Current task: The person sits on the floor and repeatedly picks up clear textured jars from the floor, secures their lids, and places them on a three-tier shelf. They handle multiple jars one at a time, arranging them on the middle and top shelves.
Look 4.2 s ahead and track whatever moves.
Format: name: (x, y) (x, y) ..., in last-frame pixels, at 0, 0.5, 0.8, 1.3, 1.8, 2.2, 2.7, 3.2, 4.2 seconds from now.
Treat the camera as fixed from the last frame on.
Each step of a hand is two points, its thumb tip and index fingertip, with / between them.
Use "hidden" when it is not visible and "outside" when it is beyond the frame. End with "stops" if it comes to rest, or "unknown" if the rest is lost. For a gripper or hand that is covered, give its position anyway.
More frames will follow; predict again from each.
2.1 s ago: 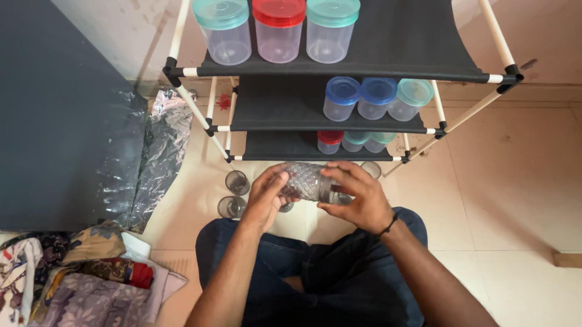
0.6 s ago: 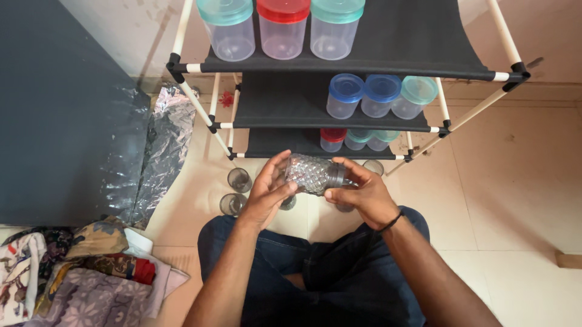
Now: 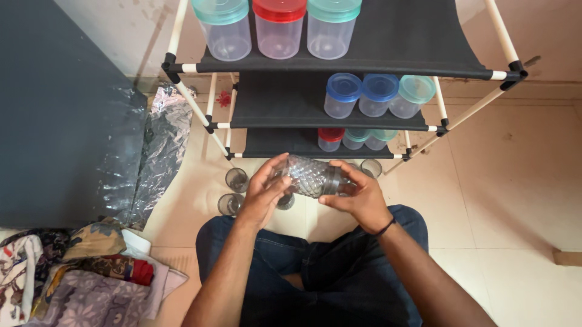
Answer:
smoky textured jar: (307, 176) (302, 183) (308, 181) (308, 177) (310, 180) (306, 181) (318, 195) (309, 167) (307, 95)
dark jar lid: (335, 181) (329, 187) (335, 186) (334, 178) (336, 181) (329, 181) (342, 191) (313, 144) (307, 77)
left hand: (288, 179)/(288, 156) (283, 167)/(295, 167) (293, 182)/(293, 157) (288, 172)/(294, 158) (294, 179)/(296, 163) (286, 176)/(292, 168) (299, 183)/(309, 187) (317, 189)/(296, 155) (312, 110)/(294, 97)
right hand: (322, 200)/(327, 163) (327, 208)/(320, 181) (332, 190)/(325, 170) (328, 207)/(332, 154) (334, 210)/(335, 160) (326, 198)/(329, 156) (329, 202)/(335, 166) (327, 167)/(334, 138) (314, 142)/(312, 109)

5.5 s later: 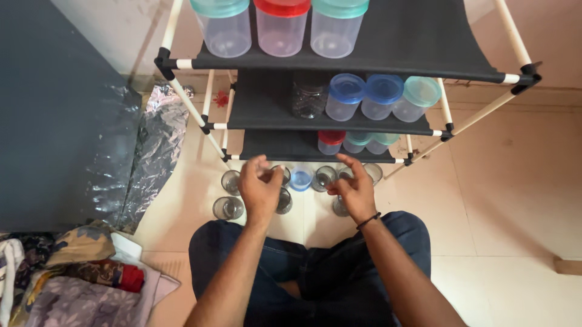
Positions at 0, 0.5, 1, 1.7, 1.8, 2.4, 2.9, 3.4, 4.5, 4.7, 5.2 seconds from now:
smoky textured jar: (341, 206) (345, 201) (319, 213) (293, 216) (293, 215) (292, 214) (299, 209) (298, 195) (298, 184) (298, 185) (296, 176)
dark jar lid: hidden hidden hidden (335, 208) (334, 210) (320, 218) (321, 207) (325, 194) (321, 191) (322, 192) (319, 185)
left hand: (281, 168)/(265, 158) (293, 218)/(286, 211) (299, 229)/(285, 215) (287, 226)/(277, 214) (287, 226)/(275, 214) (281, 223)/(277, 211) (283, 217)/(285, 201) (279, 184)/(292, 187) (282, 167)/(292, 161) (283, 168)/(293, 161) (276, 163)/(292, 168)
right hand: (340, 183)/(339, 157) (334, 217)/(335, 202) (328, 221)/(326, 213) (322, 233)/(326, 223) (322, 235)/(327, 223) (324, 215)/(322, 207) (322, 212)/(319, 196) (326, 216)/(315, 180) (318, 214)/(316, 181) (323, 215)/(314, 189) (324, 207)/(310, 183)

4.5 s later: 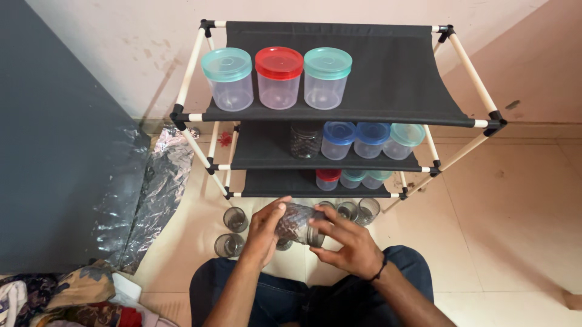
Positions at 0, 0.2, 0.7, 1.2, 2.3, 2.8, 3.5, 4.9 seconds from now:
smoky textured jar: (296, 223) (296, 223) (294, 215) (295, 214) (299, 210) (302, 211) (301, 212) (297, 210)
dark jar lid: (317, 229) (318, 229) (315, 223) (320, 219) (324, 213) (327, 212) (325, 214) (322, 212)
left hand: (281, 206)/(291, 200) (283, 207)/(291, 199) (275, 202)/(291, 206) (272, 212)/(283, 201) (280, 221)/(280, 190) (287, 220)/(284, 192) (286, 219)/(284, 193) (276, 211)/(283, 191)
right hand: (315, 251)/(311, 220) (320, 252)/(310, 228) (321, 244)/(307, 221) (319, 240)/(316, 207) (320, 224)/(319, 196) (319, 230)/(320, 195) (324, 225)/(323, 197) (322, 232)/(318, 197)

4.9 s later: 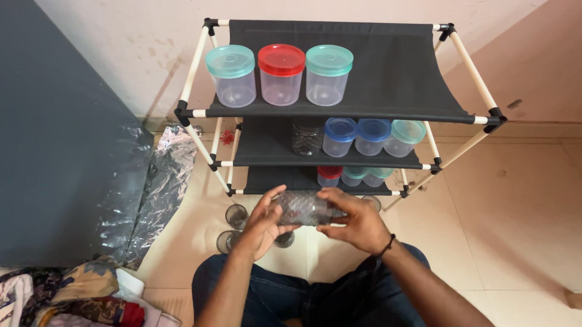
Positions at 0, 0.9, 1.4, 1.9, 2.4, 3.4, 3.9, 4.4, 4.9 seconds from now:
smoky textured jar: (299, 207) (297, 211) (303, 217) (307, 225) (306, 228) (302, 212) (268, 156) (270, 134) (273, 136)
dark jar lid: (324, 209) (322, 213) (328, 213) (330, 217) (329, 218) (316, 192) (269, 135) (270, 119) (273, 121)
left hand: (279, 208)/(285, 189) (284, 213)/(285, 194) (298, 225)/(295, 199) (304, 239)/(308, 209) (305, 240)/(308, 211) (317, 230)/(296, 192) (280, 168)/(256, 143) (277, 147)/(263, 133) (281, 146)/(263, 128)
right hand: (324, 229)/(320, 194) (322, 234)/(317, 199) (327, 227)/(325, 187) (335, 238)/(323, 197) (334, 237)/(319, 199) (312, 204)/(319, 178) (284, 191)/(289, 159) (278, 189)/(282, 148) (282, 188)/(284, 151)

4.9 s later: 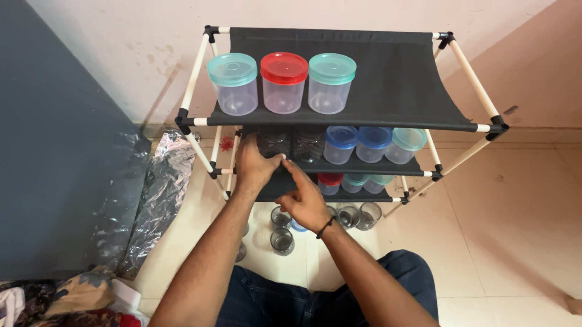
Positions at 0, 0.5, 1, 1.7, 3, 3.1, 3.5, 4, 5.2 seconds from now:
smoky textured jar: (282, 242) (282, 242) (282, 242) (282, 242) (289, 259) (292, 262) (302, 273) (300, 286) (295, 315)
left hand: (282, 155)/(264, 137) (277, 166)/(250, 141) (278, 234)/(261, 221) (280, 271)/(268, 258) (294, 268)/(281, 247) (293, 272)/(283, 255) (300, 276)/(288, 263) (280, 273)/(282, 273) (278, 280)/(283, 271)
right hand: (284, 198)/(285, 160) (310, 211)/(309, 176) (324, 243)/(323, 217) (328, 268)/(330, 248) (328, 285)/(331, 264) (329, 284)/(332, 263) (325, 287)/(325, 263) (311, 305)/(310, 291) (335, 272)/(330, 257)

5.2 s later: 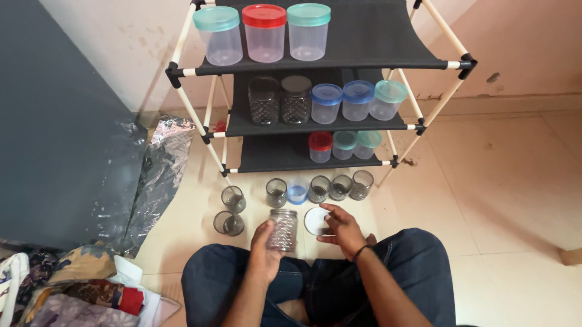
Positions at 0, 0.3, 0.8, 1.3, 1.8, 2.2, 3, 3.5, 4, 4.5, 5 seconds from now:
smoky textured jar: (282, 231) (301, 220) (300, 204) (299, 202) (298, 191) (299, 189) (300, 194) (302, 191) (305, 189) (302, 193) (299, 199)
dark jar lid: (318, 221) (320, 218) (330, 198) (321, 202) (321, 195) (323, 192) (322, 199) (325, 194) (326, 190) (324, 195) (321, 200)
left hand: (270, 223)/(275, 218) (295, 225)/(300, 210) (281, 198)/(290, 193) (284, 190)/(293, 184) (281, 181)/(295, 187) (283, 190)/(285, 175) (280, 183)/(294, 187) (288, 195)/(288, 176) (291, 186)/(286, 173) (287, 183)/(292, 181) (288, 186)/(295, 188)
right hand: (326, 218)/(321, 207) (319, 224)/(316, 204) (331, 217)/(322, 180) (321, 221)/(313, 188) (322, 214)/(312, 189) (317, 207)/(320, 175) (320, 218)/(313, 192) (322, 207)/(323, 177) (323, 199)/(321, 175) (321, 214)/(318, 183) (320, 220)/(313, 193)

